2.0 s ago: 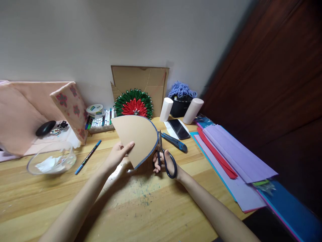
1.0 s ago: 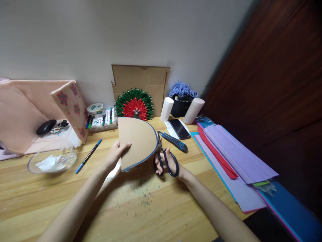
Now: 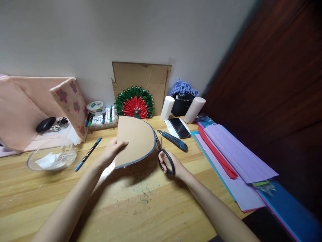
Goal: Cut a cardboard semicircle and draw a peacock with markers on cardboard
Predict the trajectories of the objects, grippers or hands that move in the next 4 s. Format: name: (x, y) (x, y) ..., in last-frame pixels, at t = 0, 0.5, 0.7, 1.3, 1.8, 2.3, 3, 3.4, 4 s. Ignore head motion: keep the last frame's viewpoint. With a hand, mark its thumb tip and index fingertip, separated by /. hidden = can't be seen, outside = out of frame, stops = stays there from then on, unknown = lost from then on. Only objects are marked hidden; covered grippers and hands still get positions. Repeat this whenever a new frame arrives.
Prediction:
cardboard semicircle with blue outline: (135, 141) (136, 143) (135, 143) (133, 145) (131, 145) (132, 148) (129, 148) (131, 151) (134, 134)
left hand: (129, 142)/(129, 142) (130, 145)/(130, 145) (129, 145)/(129, 145) (128, 147)/(128, 147) (124, 146)/(125, 147) (125, 149)/(124, 148) (122, 149)/(123, 147) (123, 151)/(126, 148) (138, 143)/(139, 143)
right hand: (161, 151)/(161, 163) (162, 150)/(157, 162) (160, 151)/(158, 162) (162, 152)/(156, 163) (158, 154)/(160, 164) (162, 153)/(158, 165) (161, 157)/(160, 166) (159, 155)/(158, 166) (160, 147)/(158, 154)

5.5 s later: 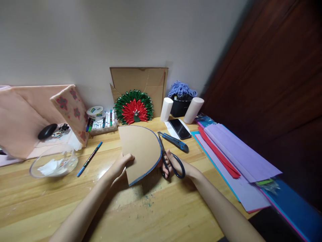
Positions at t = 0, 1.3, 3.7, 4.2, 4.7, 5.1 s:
cardboard semicircle with blue outline: (140, 151) (137, 147) (134, 141) (136, 143) (136, 143) (136, 140)
left hand: (133, 158)/(133, 154) (129, 154)/(127, 153) (134, 150)/(134, 146) (141, 153)/(141, 151) (139, 151)/(140, 149) (143, 150)/(146, 151)
right hand: (168, 150)/(162, 167) (161, 153)/(164, 163) (167, 152)/(158, 164) (165, 153)/(159, 166) (162, 154)/(160, 164) (166, 153)/(158, 167)

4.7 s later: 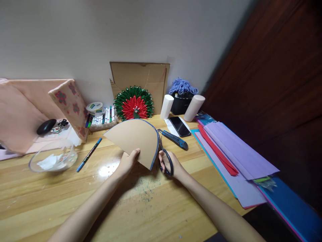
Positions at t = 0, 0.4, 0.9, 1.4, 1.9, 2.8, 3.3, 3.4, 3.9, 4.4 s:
cardboard semicircle with blue outline: (136, 139) (136, 136) (137, 135) (134, 137) (138, 132) (129, 132) (125, 129) (121, 127) (110, 123) (103, 122)
black scissors: (165, 157) (164, 158) (167, 154) (171, 148) (177, 143) (163, 155) stops
green and red peacock fan ornament: (134, 104) (134, 104) (134, 104) (134, 104) (134, 104) (134, 104) (134, 104) (134, 104) (131, 105) (148, 97)
left hand: (139, 148)/(140, 146) (142, 147)/(145, 148) (139, 145)/(141, 142) (144, 148)/(151, 150) (122, 138)/(125, 137) (115, 142)/(113, 139) (109, 137)/(110, 135) (106, 136)/(107, 135) (99, 135)/(101, 133) (96, 137)/(97, 133)
right hand: (161, 150)/(160, 161) (165, 150)/(157, 163) (167, 141)/(160, 157) (159, 147)/(163, 149) (168, 139)/(165, 143) (166, 155)/(167, 151) (156, 122)/(158, 120) (151, 115)/(155, 112) (145, 109)/(148, 109) (160, 112)/(160, 108)

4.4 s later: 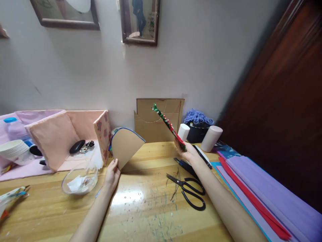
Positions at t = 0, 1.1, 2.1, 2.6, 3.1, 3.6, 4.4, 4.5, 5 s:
cardboard semicircle with blue outline: (125, 146) (133, 149) (139, 152) (139, 152) (140, 152) (142, 156) stops
green and red peacock fan ornament: (169, 126) (215, 139) (210, 134) (208, 132) (175, 131) (168, 125) (157, 132) stops
left hand: (118, 160)/(119, 156) (123, 161)/(123, 157) (124, 160)/(125, 156) (124, 160)/(125, 156) (125, 160)/(125, 157) (125, 160)/(127, 157) (130, 163)/(131, 160) stops
right hand: (178, 140)/(178, 136) (180, 154)/(178, 150) (181, 148)/(184, 144) (177, 148)/(180, 144) (181, 143)/(181, 142) (184, 132)/(184, 131) (172, 136)/(172, 135) (171, 137)/(172, 135) (180, 172)/(181, 173)

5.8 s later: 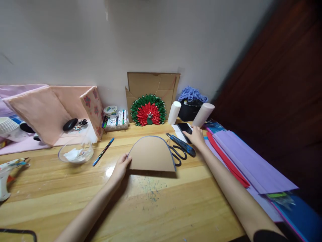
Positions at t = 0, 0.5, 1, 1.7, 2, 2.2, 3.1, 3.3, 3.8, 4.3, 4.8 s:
cardboard semicircle with blue outline: (152, 155) (154, 159) (154, 159) (137, 163) stops
blue and black marker: (104, 152) (104, 152) (104, 152) (104, 152) (100, 156) (136, 163) (157, 157) (174, 170) (170, 161) (172, 159) (173, 159)
small blue marker cap: hidden hidden hidden hidden hidden hidden hidden (163, 183) (150, 167) stops
left hand: (133, 156)/(133, 155) (134, 159)/(136, 158) (135, 159)/(137, 158) (107, 163)/(105, 159) (99, 164)/(99, 165) (126, 170)/(126, 171) (160, 174)/(161, 185) (164, 188)/(165, 194) (153, 169)/(154, 169) (152, 172)/(154, 170) (153, 172)/(155, 169)
right hand: (182, 133)/(188, 129) (179, 130)/(190, 124) (179, 130)/(189, 123) (176, 155)/(175, 153) (170, 154)/(170, 152) (153, 168)/(151, 162) (163, 163)/(160, 148) (160, 174)/(156, 175) (160, 159)/(160, 157) (162, 161)/(163, 162) (163, 164)/(165, 165)

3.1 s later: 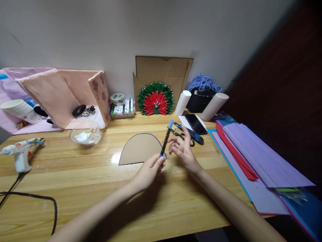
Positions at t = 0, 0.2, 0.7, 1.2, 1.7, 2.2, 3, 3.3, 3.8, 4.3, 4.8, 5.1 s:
blue and black marker: (166, 140) (183, 154) (178, 147) (179, 146) (180, 146) (180, 147) (181, 150) (181, 152) (182, 150) (133, 154) (130, 156) (131, 158)
small blue marker cap: hidden (168, 167) (156, 153) (157, 154) (157, 155) (157, 155) (157, 155) (156, 155) (150, 145) (125, 134) (125, 138) (124, 137)
left hand: (167, 159)/(166, 168) (170, 171)/(170, 177) (158, 154)/(160, 155) (158, 157)/(160, 156) (158, 157)/(160, 155) (158, 158)/(160, 156) (158, 158)/(160, 156) (158, 158)/(159, 156) (148, 145)/(151, 147) (128, 137)/(127, 137) (129, 139)/(129, 139) (128, 140)/(129, 139)
right hand: (170, 148)/(168, 134) (167, 158)/(162, 159) (166, 146)/(166, 144) (168, 149)/(168, 149) (169, 151)/(171, 152) (169, 152)/(171, 154) (169, 154)/(170, 156) (169, 155)/(170, 157) (168, 151)/(168, 152) (127, 157)/(126, 155) (126, 159)/(126, 159) (127, 161)/(126, 162)

